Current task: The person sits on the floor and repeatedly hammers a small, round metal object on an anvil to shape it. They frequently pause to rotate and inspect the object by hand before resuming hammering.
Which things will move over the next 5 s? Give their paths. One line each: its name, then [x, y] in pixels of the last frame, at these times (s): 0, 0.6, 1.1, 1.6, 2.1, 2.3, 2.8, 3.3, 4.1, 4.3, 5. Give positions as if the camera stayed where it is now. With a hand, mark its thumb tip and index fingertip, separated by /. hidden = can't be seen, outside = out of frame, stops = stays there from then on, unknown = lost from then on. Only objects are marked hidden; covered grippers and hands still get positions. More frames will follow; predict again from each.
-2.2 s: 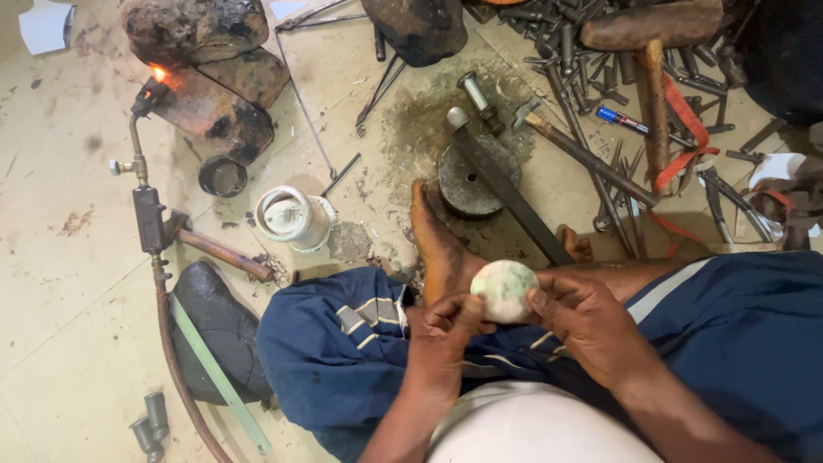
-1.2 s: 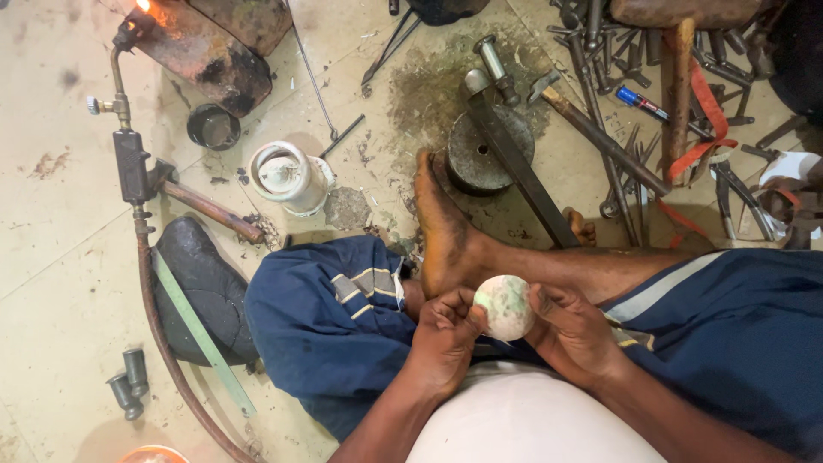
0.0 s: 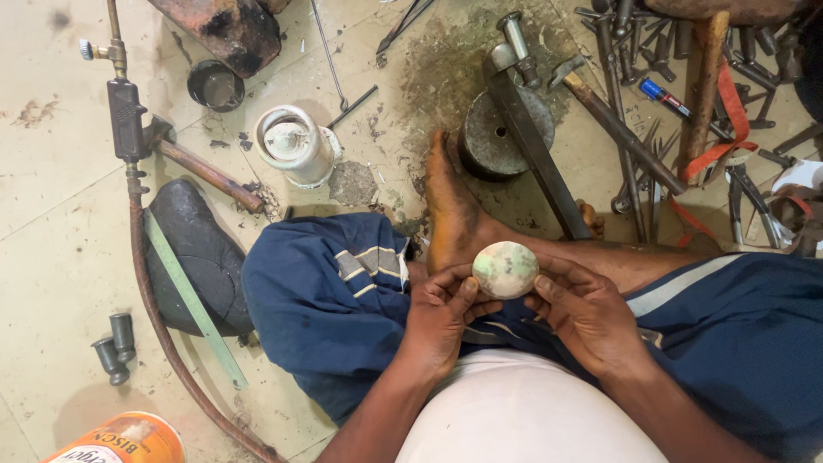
small round domed metal disc: [505, 270] [505, 277] [501, 281] [499, 287] [503, 290] [493, 284] [475, 284] [418, 273] hidden hidden [414, 125]
small hammer with dark handle: hidden hidden hidden hidden hidden hidden hidden hidden hidden outside [729, 348]
left hand: [474, 277]/[484, 270] [485, 283]/[493, 250] [474, 302]/[486, 234] [474, 320]/[495, 240] [495, 321]/[487, 241] [496, 305]/[481, 241] [471, 303]/[459, 250] [522, 278]/[540, 264] [588, 267]/[622, 233] [622, 281]/[664, 249] [413, 144]/[397, 103]
right hand: [543, 282]/[532, 262] [541, 295]/[530, 281] [536, 312]/[534, 283] [532, 317]/[533, 277] [525, 313]/[520, 278] [522, 317]/[513, 282] [502, 297]/[496, 271] [530, 274]/[534, 253] [759, 396]/[758, 395] [705, 431]/[707, 431] unknown

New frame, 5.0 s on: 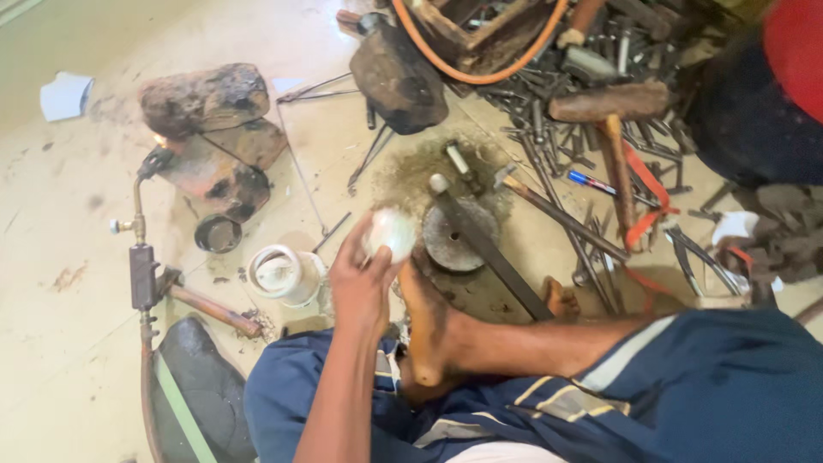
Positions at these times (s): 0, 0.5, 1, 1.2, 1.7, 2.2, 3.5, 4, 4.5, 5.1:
small round domed metal disc: [390, 235] [446, 189] [450, 190] [448, 190] [451, 193] [451, 192] [444, 191] stops
small hammer with dark handle: [744, 402] [743, 232] [512, 184] [493, 197] [506, 194] [537, 166] [517, 189] [504, 192] [503, 204] [520, 192]
left hand: [391, 252]/[373, 220] [455, 201]/[432, 175] [462, 202]/[433, 175] [461, 202]/[435, 176] [459, 213]/[438, 176] [454, 212]/[437, 172] [455, 202]/[435, 182] [450, 204]/[428, 180] stops

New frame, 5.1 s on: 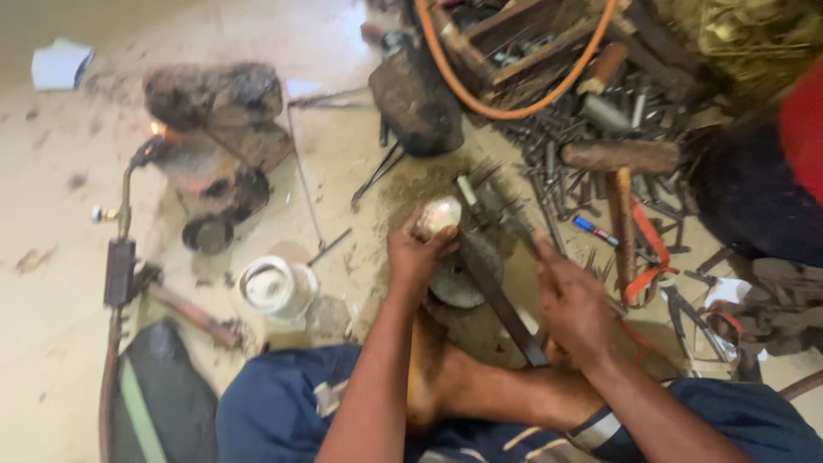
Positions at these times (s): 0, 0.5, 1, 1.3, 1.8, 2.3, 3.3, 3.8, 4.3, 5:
small round domed metal disc: [441, 216] [443, 218] [445, 214] [446, 212] [442, 214] [443, 216] [449, 212] [445, 214] [420, 193] [446, 216]
small hammer with dark handle: [525, 231] [510, 234] [498, 242] [499, 239] [497, 243] [497, 244] [502, 242] [501, 245] [528, 224] [495, 248]
left hand: [451, 229]/[427, 205] [455, 234]/[437, 209] [468, 226]/[439, 214] [472, 222]/[442, 208] [459, 225]/[438, 213] [456, 232]/[436, 203] [463, 228]/[431, 199] [467, 228]/[430, 188] [429, 204]/[413, 181] [459, 237]/[443, 194]
right hand: [545, 279]/[541, 238] [534, 285]/[530, 241] [535, 294]/[523, 255] [534, 294]/[526, 247] [534, 297]/[524, 254] [539, 291]/[534, 247] [533, 289]/[528, 250] [528, 294]/[521, 249] [548, 268]/[549, 232] [539, 291]/[532, 241]

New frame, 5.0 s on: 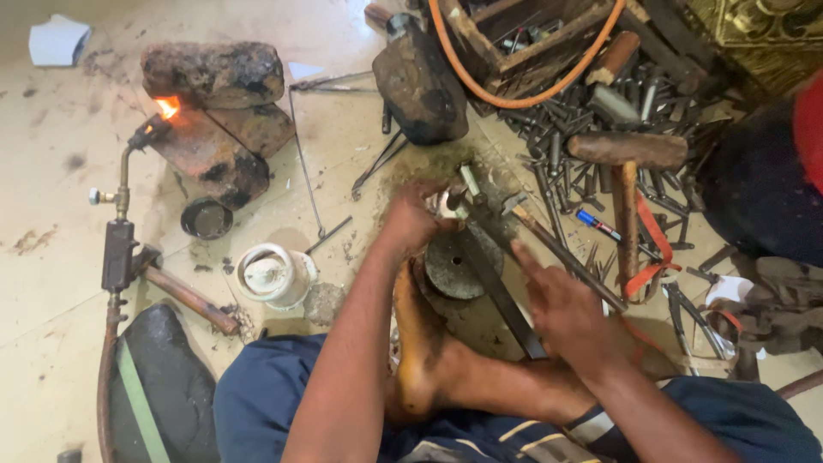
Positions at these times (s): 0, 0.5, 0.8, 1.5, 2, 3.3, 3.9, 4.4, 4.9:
small hammer with dark handle: [496, 239] [539, 203] [548, 196] [515, 222] [506, 224] [500, 237] [506, 226] [502, 230] [498, 235]
left hand: [460, 227]/[445, 183] [450, 232]/[453, 183] [443, 234]/[449, 186] [438, 234]/[446, 187] [432, 236]/[448, 187] [461, 220]/[442, 186] [467, 218]/[442, 193] [471, 215]/[437, 195] [460, 220]/[429, 195]
right hand: [539, 283]/[534, 233] [551, 279]/[544, 234] [564, 272]/[560, 232] [542, 273]/[541, 229] [538, 277]/[532, 241] [539, 285]/[536, 237] [534, 282]/[530, 235] [536, 288]/[530, 252] [536, 280]/[536, 237]

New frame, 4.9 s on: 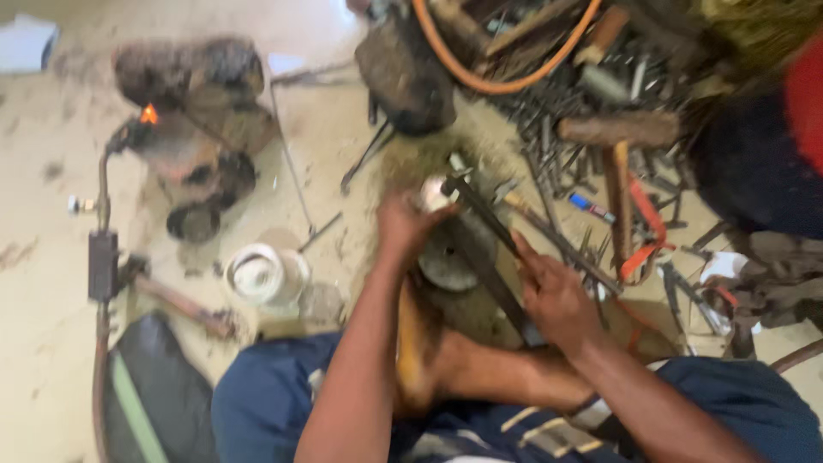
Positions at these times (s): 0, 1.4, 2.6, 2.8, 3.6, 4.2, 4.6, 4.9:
small hammer with dark handle: [492, 224] [502, 217] [513, 215] [493, 221] [497, 221] [536, 191] [494, 222] [500, 217]
left hand: [454, 210]/[421, 186] [440, 222]/[434, 185] [454, 211]/[428, 180] [449, 219]/[434, 178] [452, 217]/[439, 175] [447, 219]/[436, 177] [435, 225]/[446, 172] [431, 226]/[447, 173]
right hand: [533, 267]/[530, 224] [532, 271]/[527, 226] [541, 267]/[537, 225] [536, 264]/[533, 219] [524, 271]/[519, 227] [546, 261]/[546, 218] [536, 275]/[529, 226] [538, 279]/[527, 232]

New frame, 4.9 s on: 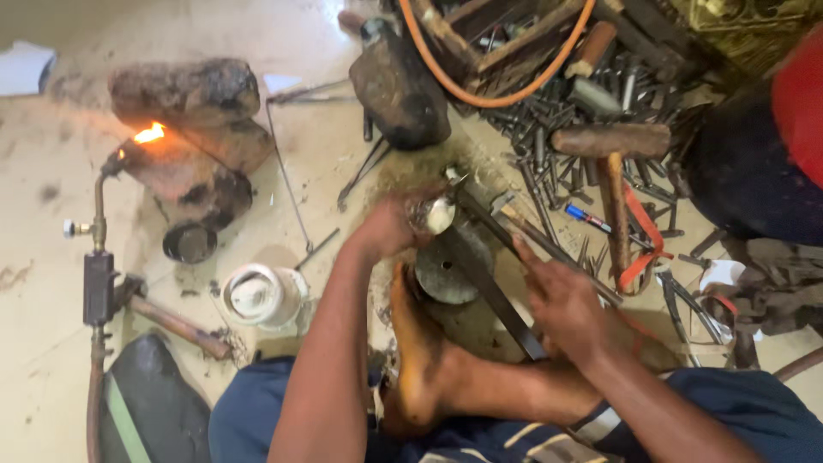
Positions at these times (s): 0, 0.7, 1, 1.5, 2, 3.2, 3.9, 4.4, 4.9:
small round domed metal disc: [437, 215] [434, 209] [434, 209] [433, 206] [434, 206] [437, 204] [441, 244] [476, 318] [483, 326]
small hammer with dark handle: [496, 230] [514, 218] [493, 230] [507, 218] [510, 217] [507, 220] [520, 262] [532, 268] [532, 268]
left hand: [428, 240]/[442, 187] [427, 237]/[433, 185] [431, 233]/[428, 186] [439, 226]/[423, 192] [450, 225]/[426, 197] [462, 216]/[420, 212] [450, 270]/[410, 213] [460, 324]/[456, 288] [476, 348]/[469, 328]
right hand: [537, 292]/[523, 245] [534, 285]/[523, 243] [530, 273]/[526, 230] [531, 279]/[523, 244] [533, 290]/[521, 247] [530, 274]/[525, 234] [528, 274]/[526, 254] [518, 319]/[500, 294] [504, 325]/[492, 311]

